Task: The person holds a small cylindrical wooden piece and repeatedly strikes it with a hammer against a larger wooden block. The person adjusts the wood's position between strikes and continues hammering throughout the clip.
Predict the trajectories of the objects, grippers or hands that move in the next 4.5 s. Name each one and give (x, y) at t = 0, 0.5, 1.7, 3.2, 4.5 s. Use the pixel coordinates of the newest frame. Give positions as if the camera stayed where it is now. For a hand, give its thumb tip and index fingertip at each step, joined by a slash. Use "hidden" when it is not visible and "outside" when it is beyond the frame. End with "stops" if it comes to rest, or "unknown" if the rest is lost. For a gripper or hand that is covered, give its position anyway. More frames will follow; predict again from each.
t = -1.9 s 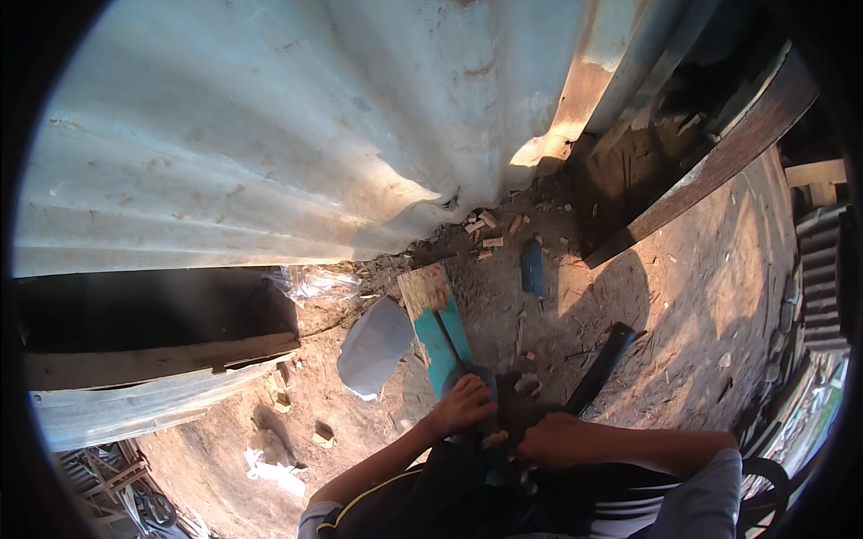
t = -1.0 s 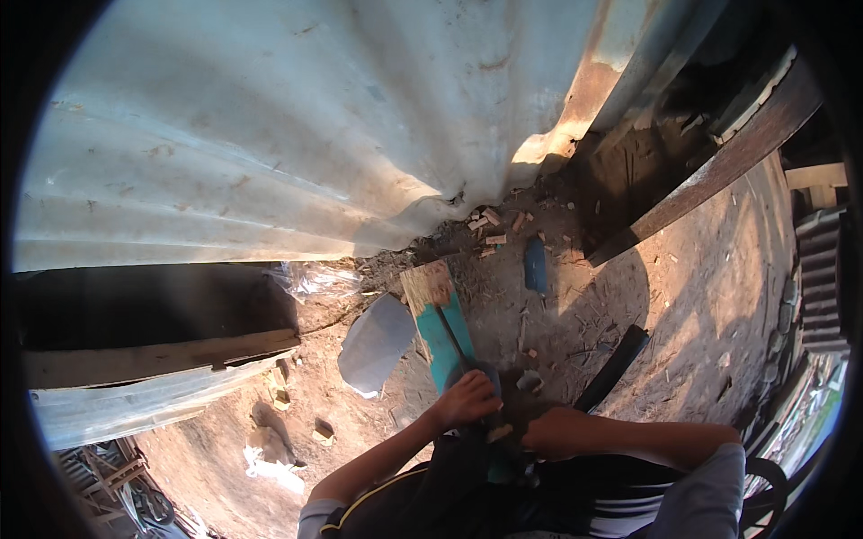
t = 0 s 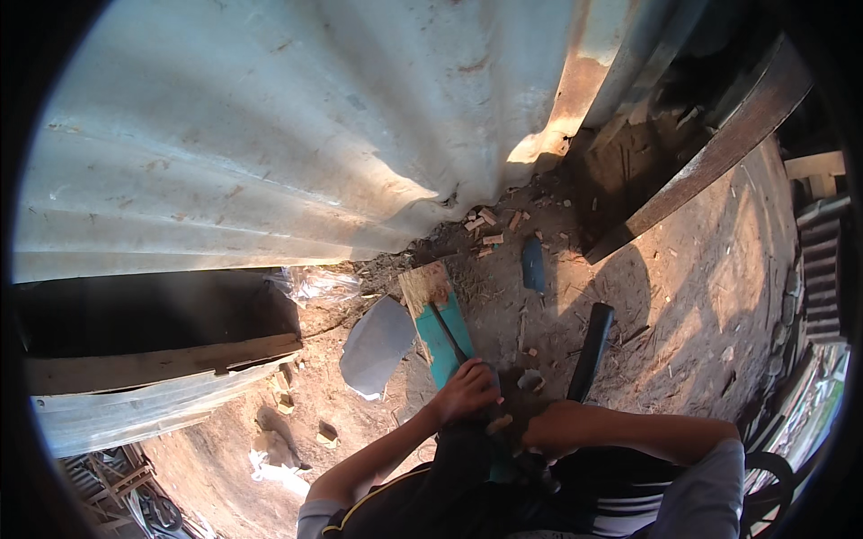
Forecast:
chisel with wooden handle: (464, 361) (456, 362) (461, 364) (427, 366) (445, 366)
hammer with black handle: (576, 393) (596, 403) (610, 401) (611, 376) (585, 412)
left hand: (496, 401)/(496, 393) (485, 407)/(485, 398) (497, 411)/(489, 400) (451, 404)/(443, 385) (475, 412)/(467, 402)
right hand: (552, 459)/(540, 453) (551, 467)/(548, 456) (541, 471)/(545, 459) (525, 437)/(531, 414) (518, 494)/(523, 476)

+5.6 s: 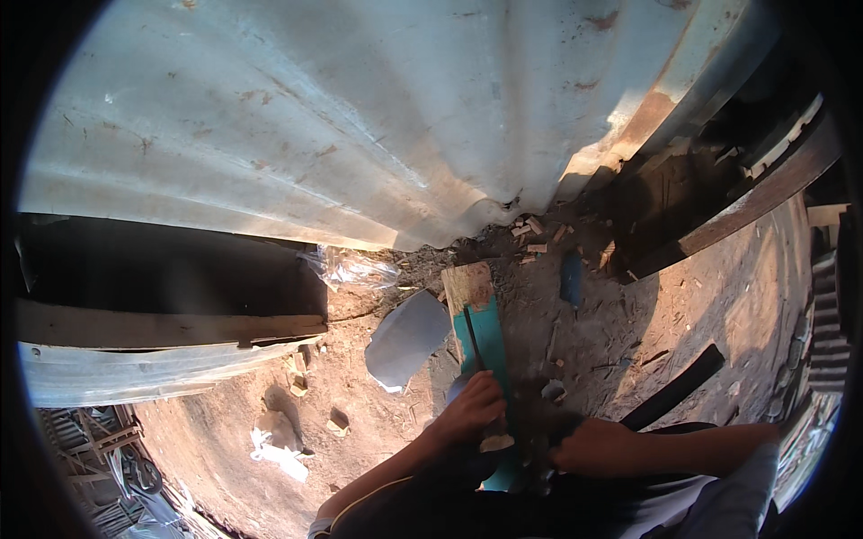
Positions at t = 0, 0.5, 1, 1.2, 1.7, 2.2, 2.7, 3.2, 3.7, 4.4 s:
chisel with wooden handle: (481, 371) (479, 373) (480, 373) (479, 374) (473, 355) (476, 368) stops
hammer with black handle: (628, 423) (606, 432) (596, 428) (592, 419) (585, 422) (605, 417) (599, 424) (606, 426) (596, 423) (603, 430)
left hand: (501, 418)/(501, 407) (498, 423)/(501, 412) (495, 422)/(502, 410) (494, 420)/(500, 409) (491, 401)/(494, 390) (499, 418)/(498, 406) (499, 427)/(501, 409) (497, 419)/(502, 405) (493, 411)/(498, 401) (502, 421)/(505, 408)
right hand: (564, 475)/(562, 463) (550, 495)/(557, 483) (543, 489)/(546, 479) (541, 482)/(546, 472) (549, 487)/(550, 476) (555, 480)/(558, 471) (549, 488)/(552, 477) (545, 485)/(554, 474) (551, 488)/(552, 479) (553, 497)/(549, 489)

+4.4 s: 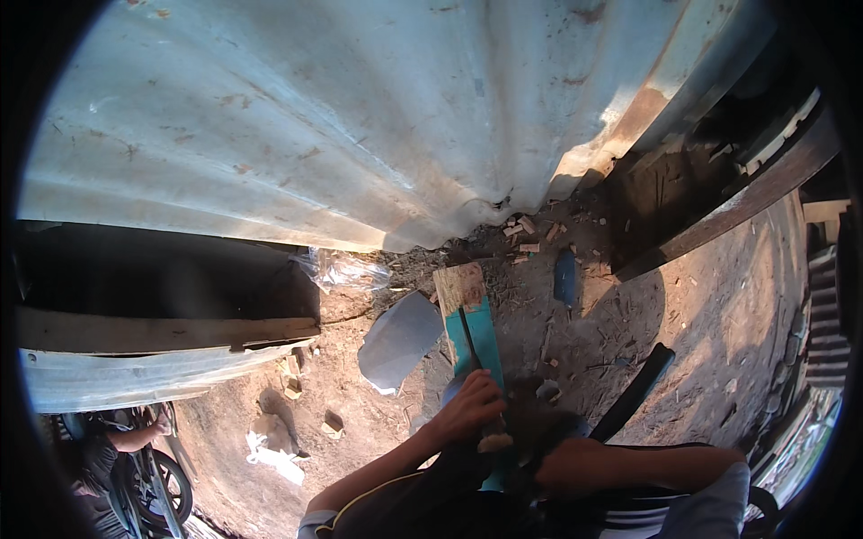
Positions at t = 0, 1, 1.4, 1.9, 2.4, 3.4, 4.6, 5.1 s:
left hand: (498, 422)/(502, 408) (500, 425)/(502, 409) (504, 426)/(502, 409) (502, 423)/(505, 409) (500, 416)/(502, 402) (509, 426)/(506, 410) (504, 416)/(510, 405) (499, 404)/(504, 393)
right hand: (550, 498)/(546, 490) (551, 485)/(557, 471) (540, 495)/(545, 482) (543, 498)/(547, 484) (548, 483)/(551, 473) (545, 493)/(551, 480) (551, 479)/(553, 468) (558, 489)/(558, 479)

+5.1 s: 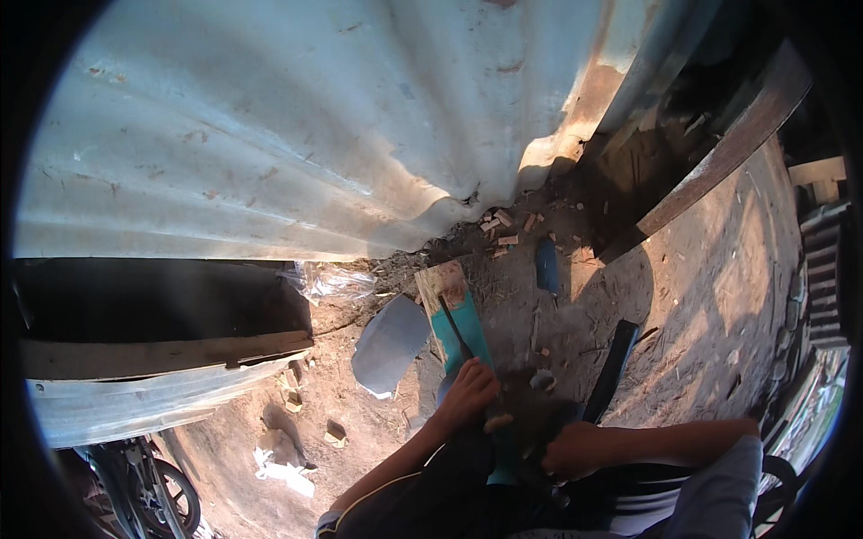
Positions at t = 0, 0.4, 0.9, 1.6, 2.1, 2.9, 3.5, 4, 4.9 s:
chisel with wooden handle: (468, 356) (473, 371) (475, 370) (467, 367) (407, 382) outside hidden (236, 316) (339, 160)
hammer with black handle: (592, 414) (601, 411) (589, 416) (620, 399) (676, 371) (672, 309) (689, 309) (702, 303) (700, 321)
left hand: (493, 397)/(497, 386) (497, 417)/(501, 404) (497, 413)/(501, 401) (493, 408)/(492, 400) (459, 371)/(439, 370) unknown
right hand: (560, 477)/(559, 468) (559, 477)/(558, 467) (554, 480)/(554, 471) (561, 456)/(565, 445) (612, 407)/(616, 386) (604, 335)/(605, 316) (617, 336)/(613, 325) (626, 323)/(624, 310) (619, 328)/(620, 319)

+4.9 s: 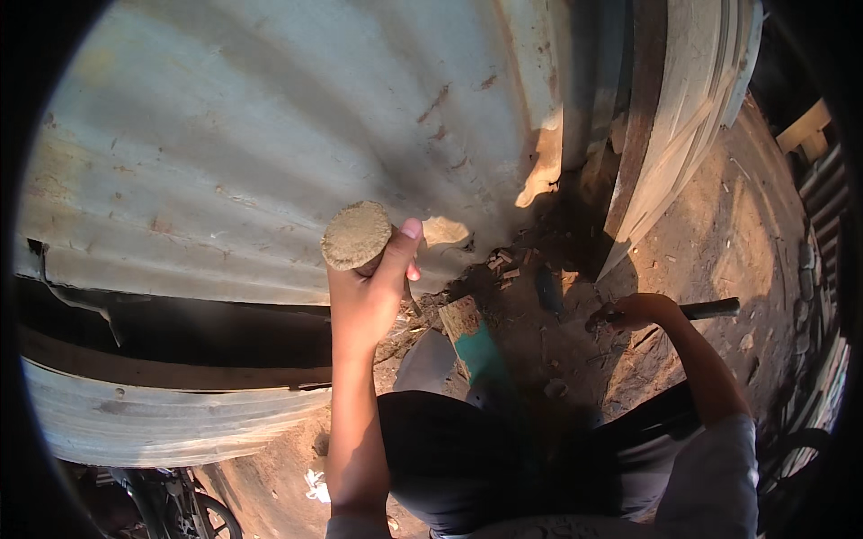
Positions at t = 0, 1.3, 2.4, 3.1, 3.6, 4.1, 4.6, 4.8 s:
chisel with wooden handle: (364, 245) (383, 251) (387, 250) (389, 251) (437, 289) (453, 326) (444, 331) (485, 371)
hammer with black handle: (682, 313) (685, 332) (682, 334) (683, 334) (677, 335) (680, 351) (680, 361) (664, 369)
left hand: (407, 221)/(404, 246) (417, 220)/(418, 240) (428, 220)/(430, 245) (432, 220)/(433, 245) (495, 295)/(478, 293) (487, 332)/(477, 331) (476, 328)/(469, 332) (505, 358)/(497, 363)
right hand: (606, 332)/(610, 325) (600, 360)/(613, 346) (607, 362)/(618, 347) (608, 362)/(618, 347) (603, 360)/(612, 347) (614, 366)/(618, 355) (614, 368)/(621, 356) (594, 385)/(598, 378)

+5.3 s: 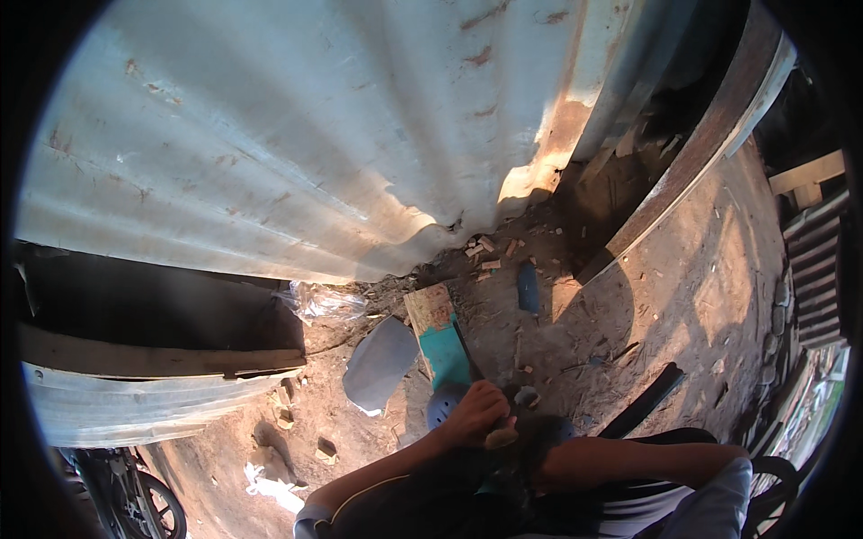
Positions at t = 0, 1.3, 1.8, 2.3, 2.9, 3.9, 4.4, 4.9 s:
chisel with wooden handle: (480, 380) (478, 385) (455, 376) (447, 383) (454, 392) (465, 395) stops
hammer with black handle: (611, 431) (608, 422) (615, 404) (608, 407) (580, 426) (585, 419) (586, 402) (585, 419)
left hand: (513, 422)/(504, 415) (501, 439)/(504, 424) (483, 432)/(480, 421) (475, 437)/(474, 426) (483, 444)/(484, 432) (490, 437)/(498, 424) (497, 433)/(508, 418) (499, 431)/(507, 417)
right hand: (544, 488)/(550, 480) (551, 478)/(559, 469) (547, 457)/(550, 448) (544, 461)/(550, 451) (533, 490)/(535, 482) (550, 471)/(547, 467) (560, 460)/(558, 456) (557, 471)/(554, 466)

